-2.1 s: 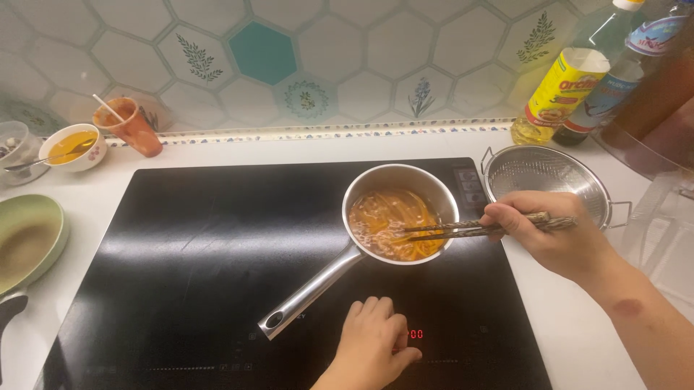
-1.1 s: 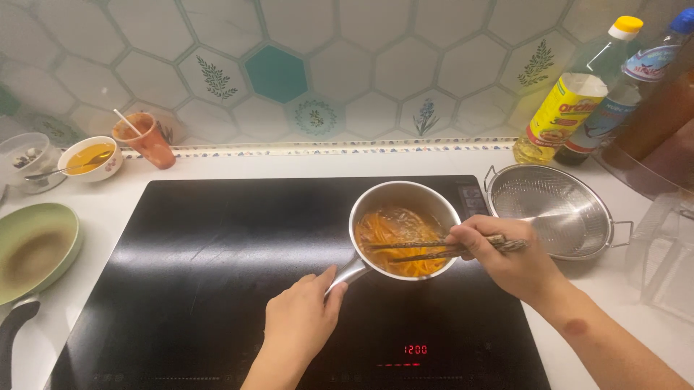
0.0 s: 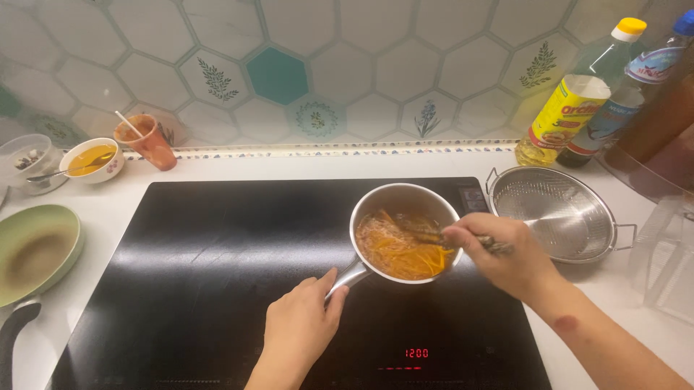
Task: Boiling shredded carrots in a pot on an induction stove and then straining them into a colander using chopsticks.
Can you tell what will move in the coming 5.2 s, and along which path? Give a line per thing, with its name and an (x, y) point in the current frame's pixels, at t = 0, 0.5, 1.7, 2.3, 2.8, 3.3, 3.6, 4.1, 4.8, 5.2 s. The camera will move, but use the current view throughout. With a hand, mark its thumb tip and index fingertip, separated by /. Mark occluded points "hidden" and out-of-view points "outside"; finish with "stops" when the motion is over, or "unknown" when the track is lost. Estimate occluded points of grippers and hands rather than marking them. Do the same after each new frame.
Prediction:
pair of patterned chopsticks: (455, 239) (460, 246) (450, 233) (461, 232) (464, 246) (477, 233) (493, 221) (489, 230) (480, 237) (478, 232)
right hand: (451, 236)/(450, 232) (467, 232)/(460, 237) (457, 217)/(449, 223) (471, 213)/(464, 221) (463, 234)/(464, 243) (488, 218)/(486, 223) (492, 209)/(494, 216) (493, 200)/(489, 227) (494, 210)/(485, 231) (492, 208)/(482, 223)

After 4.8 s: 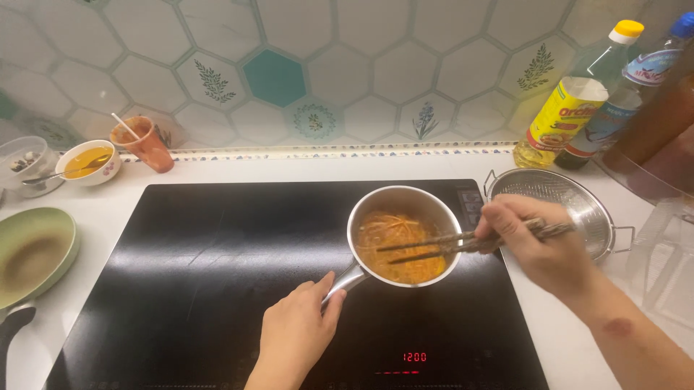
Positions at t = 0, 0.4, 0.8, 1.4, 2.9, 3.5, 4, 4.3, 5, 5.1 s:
pair of patterned chopsticks: (477, 241) (475, 235) (445, 241) (454, 242) (471, 245) (483, 229) (483, 250) (479, 252) (483, 229) (469, 228)
right hand: (492, 213)/(482, 235) (489, 211)/(480, 226) (443, 240)/(444, 241) (456, 238)/(454, 239) (468, 234)/(474, 242) (485, 210)/(486, 224) (497, 219)/(490, 243) (481, 227)/(478, 245) (481, 206)/(468, 223) (462, 212)/(453, 223)

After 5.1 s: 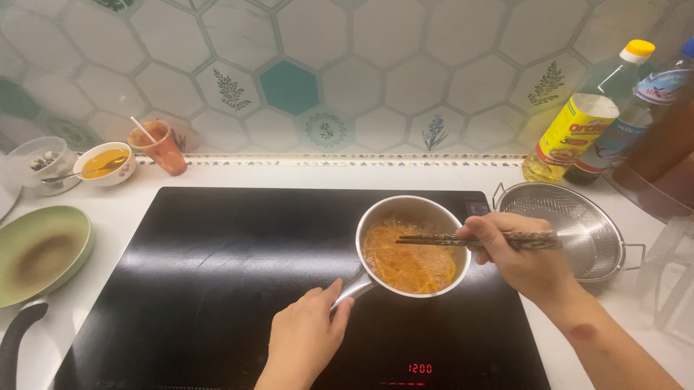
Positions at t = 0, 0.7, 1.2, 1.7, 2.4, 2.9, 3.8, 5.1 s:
pair of patterned chopsticks: (479, 241) (460, 223) (459, 222) (503, 231) (467, 286) (466, 286) (487, 246) (528, 237)
left hand: (348, 301)/(338, 279) (347, 300)/(338, 278) (347, 300)/(339, 278) (355, 275)/(346, 267) (364, 240)/(357, 241) (367, 246)/(362, 244) (348, 252)/(343, 250) (356, 234)/(356, 236)
right hand: (472, 224)/(463, 235) (459, 203)/(449, 219) (465, 200)/(448, 217) (531, 204)/(495, 227) (457, 286)/(451, 282) (456, 289)/(452, 283) (483, 231)/(473, 244) (559, 211)/(523, 233)

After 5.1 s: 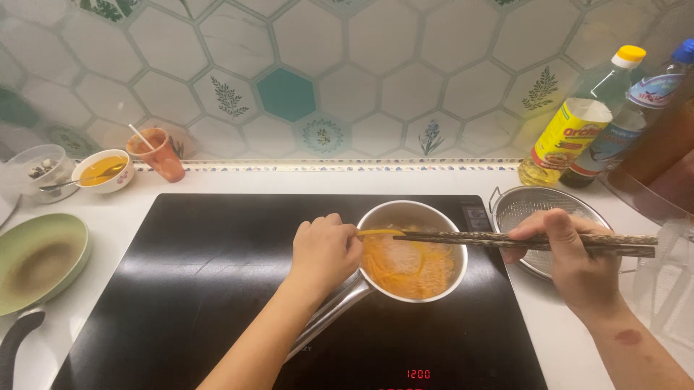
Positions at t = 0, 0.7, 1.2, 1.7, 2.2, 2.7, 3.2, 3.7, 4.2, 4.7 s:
pair of patterned chopsticks: (523, 241) (487, 253) (499, 247) (517, 220) (516, 206) (542, 137) (508, 250) (429, 265) (452, 239) (473, 242)
stainless steel colander: (555, 225) (555, 225) (555, 225) (555, 225) (511, 248) (506, 196) (263, 173) (269, 202) (270, 210) (272, 211)
shredded carrots: (408, 265) (408, 265) (408, 265) (408, 265) (408, 265) (408, 265) (408, 265) (397, 279) (410, 275) (406, 265)
left hand: (353, 239)/(354, 241) (420, 274)/(411, 273) outside/(496, 382) (520, 337)/(512, 306) (494, 272)/(460, 268) (478, 218)/(467, 222) (246, 215)/(252, 211) (253, 246)/(256, 239) (254, 254)/(257, 246) (256, 252)/(259, 248)
right hand: (552, 215)/(518, 237) (482, 241)/(470, 246) (501, 232)/(485, 238) (546, 188)/(512, 208) (559, 174)/(522, 191) (666, 120)/(615, 144) (530, 230)/(502, 235) (419, 237)/(417, 252) (464, 207)/(452, 232) (511, 209)/(490, 233)

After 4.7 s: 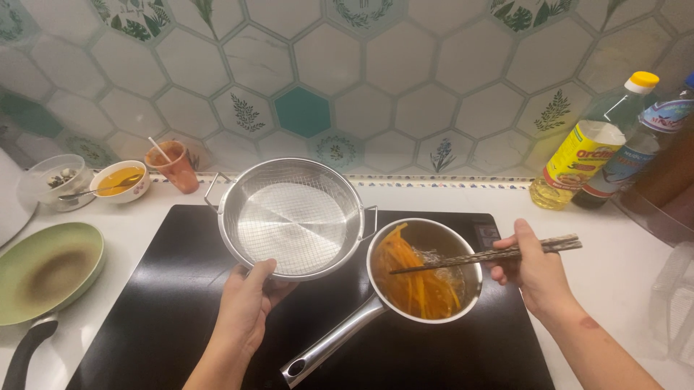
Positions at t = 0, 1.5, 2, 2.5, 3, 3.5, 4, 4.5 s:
pair of patterned chopsticks: (485, 256) (446, 198) (479, 205) (543, 178) (476, 265) (473, 264) (465, 268) (490, 268)
stainless steel colander: (291, 219) (369, 220) (371, 229) (333, 222) (306, 213) (308, 218) (303, 221) (301, 222)
shredded carrots: (418, 276) (368, 218) (305, 220) stops
left hand: (271, 260)/(272, 255) (338, 260)/(332, 252) (335, 268)/(337, 257) (304, 263)/(309, 256) (281, 256)/(285, 252) (284, 261)/(286, 258) stops
right hand: (522, 223)/(501, 247) (492, 166)/(466, 189) (501, 181)/(477, 195) (590, 153)/(555, 167) (485, 244)/(470, 250) (475, 245)/(470, 258) (468, 236)/(457, 263) (531, 236)/(503, 260)

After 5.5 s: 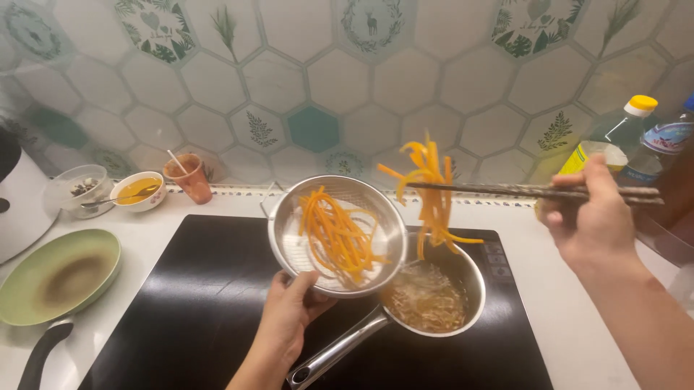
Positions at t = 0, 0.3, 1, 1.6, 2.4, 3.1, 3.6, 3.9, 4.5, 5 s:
pair of patterned chopsticks: (534, 192) (450, 206) (482, 203) (509, 247) (454, 291) (490, 275) (533, 245) (534, 239) (527, 209) (438, 220)
stainless steel colander: (337, 236) (373, 242) (367, 246) (309, 231) (320, 237) (311, 236) (311, 237) (315, 238) (330, 240) (368, 248)
shredded carrots: (338, 235) (367, 238) (316, 238) (316, 238) (316, 238) (316, 238) (316, 238) (316, 238) (316, 238) (353, 248)
left hand: (313, 272)/(308, 268) (341, 278)/(338, 271) (334, 283)/(338, 277) (286, 272)/(289, 267) (296, 275)/(300, 272) (289, 276)/(290, 272) (289, 276)/(290, 271) (293, 277)/(293, 272) (306, 278)/(303, 274) (336, 287)/(335, 276)
right hand: (605, 158)/(568, 184) (485, 173)/(461, 199) (488, 192)/(474, 192) (530, 235)/(508, 240) (448, 274)/(443, 283) (524, 242)/(506, 265) (578, 212)/(555, 237) (582, 207)/(559, 231) (586, 174)/(563, 200) (459, 190)/(441, 213)

